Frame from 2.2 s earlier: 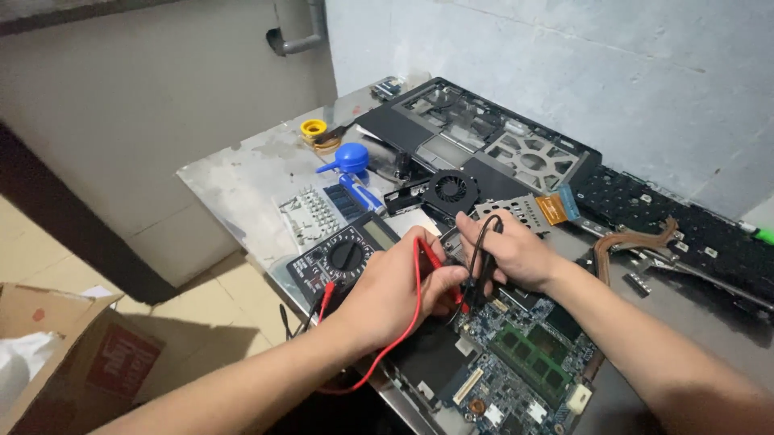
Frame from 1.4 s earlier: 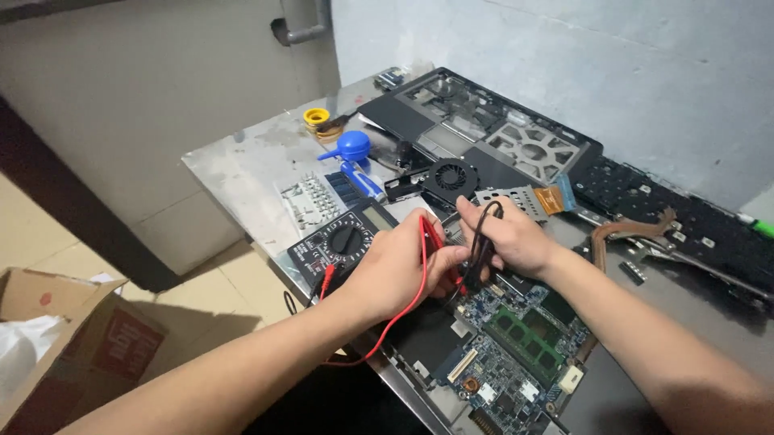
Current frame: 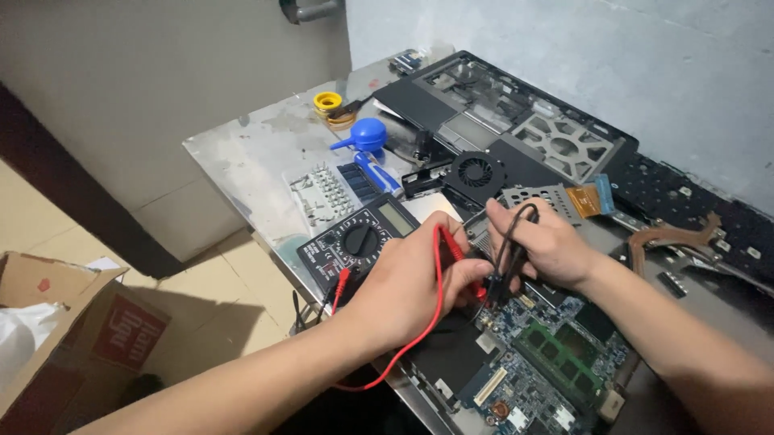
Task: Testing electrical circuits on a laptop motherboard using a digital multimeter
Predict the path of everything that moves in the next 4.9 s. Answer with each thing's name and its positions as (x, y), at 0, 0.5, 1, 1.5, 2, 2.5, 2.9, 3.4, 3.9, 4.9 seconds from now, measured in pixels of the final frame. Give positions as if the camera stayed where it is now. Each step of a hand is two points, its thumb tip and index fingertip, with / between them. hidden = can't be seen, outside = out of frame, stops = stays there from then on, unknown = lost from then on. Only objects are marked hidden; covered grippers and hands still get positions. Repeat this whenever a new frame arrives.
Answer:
left hand: (492, 268)/(468, 256) (495, 269)/(469, 258) (494, 267)/(468, 254) (501, 266)/(473, 254) (489, 261)/(471, 251) (487, 260)/(468, 251) (495, 261)/(474, 254) (490, 239)/(470, 237) (493, 247)/(472, 242) (490, 249)/(471, 245)

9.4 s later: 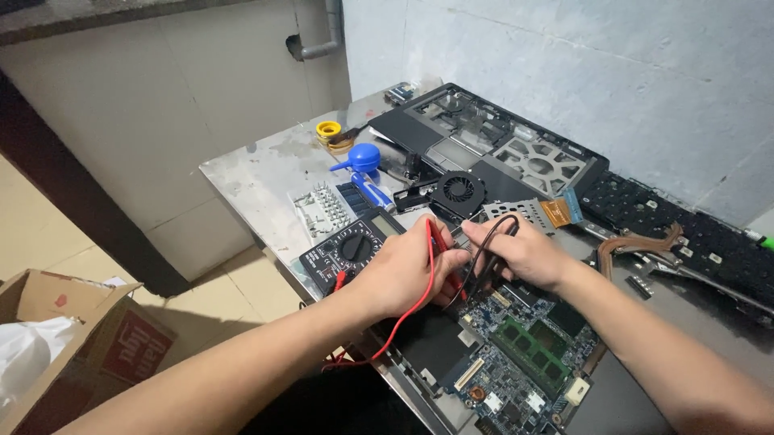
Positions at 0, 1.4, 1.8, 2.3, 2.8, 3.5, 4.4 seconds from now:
red multimeter probe: (444, 251) (444, 252) (444, 252) (445, 250) (390, 186) (362, 223) (352, 211)
black multimeter probe: (490, 260) (491, 261) (492, 260) (493, 259) (513, 238) (412, 274) (463, 237)
black multimeter rotary dial: (356, 248) (356, 248) (356, 248) (356, 248) (353, 245) (351, 243) (347, 234)
left hand: (471, 257)/(455, 253) (470, 257)/(457, 254) (466, 254)/(456, 250) (469, 253)/(456, 248) (381, 203)/(390, 205) (338, 236)/(329, 244) (360, 217)/(357, 219)
right hand: (462, 227)/(475, 271) (463, 228)/(475, 270) (463, 228)/(476, 270) (463, 226)/(476, 273) (504, 207)/(477, 251) (399, 303)/(390, 272) (443, 239)/(423, 234)

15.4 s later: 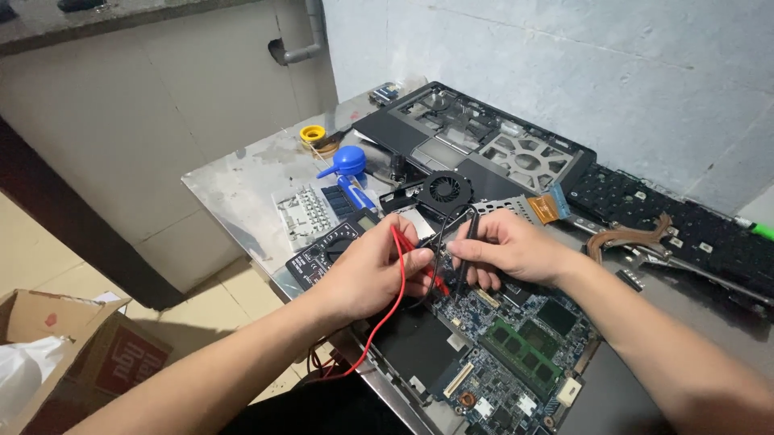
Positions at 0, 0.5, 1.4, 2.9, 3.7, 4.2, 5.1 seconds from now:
red multimeter probe: (422, 260) (421, 261) (421, 260) (349, 247) (384, 222) (422, 263) (420, 261)
black multimeter probe: (467, 251) (470, 248) (466, 252) (415, 257) (474, 225) (471, 248) (472, 247)
left hand: (431, 255)/(419, 252) (430, 257)/(420, 251) (430, 251)/(420, 251) (341, 246)/(350, 251) (400, 215)/(407, 240) (424, 224)/(436, 264) (437, 261)/(425, 258)
right hand: (452, 248)/(456, 265) (454, 244)/(457, 263) (451, 247)/(453, 265) (409, 276)/(402, 283) (478, 196)/(452, 235) (452, 230)/(450, 265) (456, 234)/(452, 265)

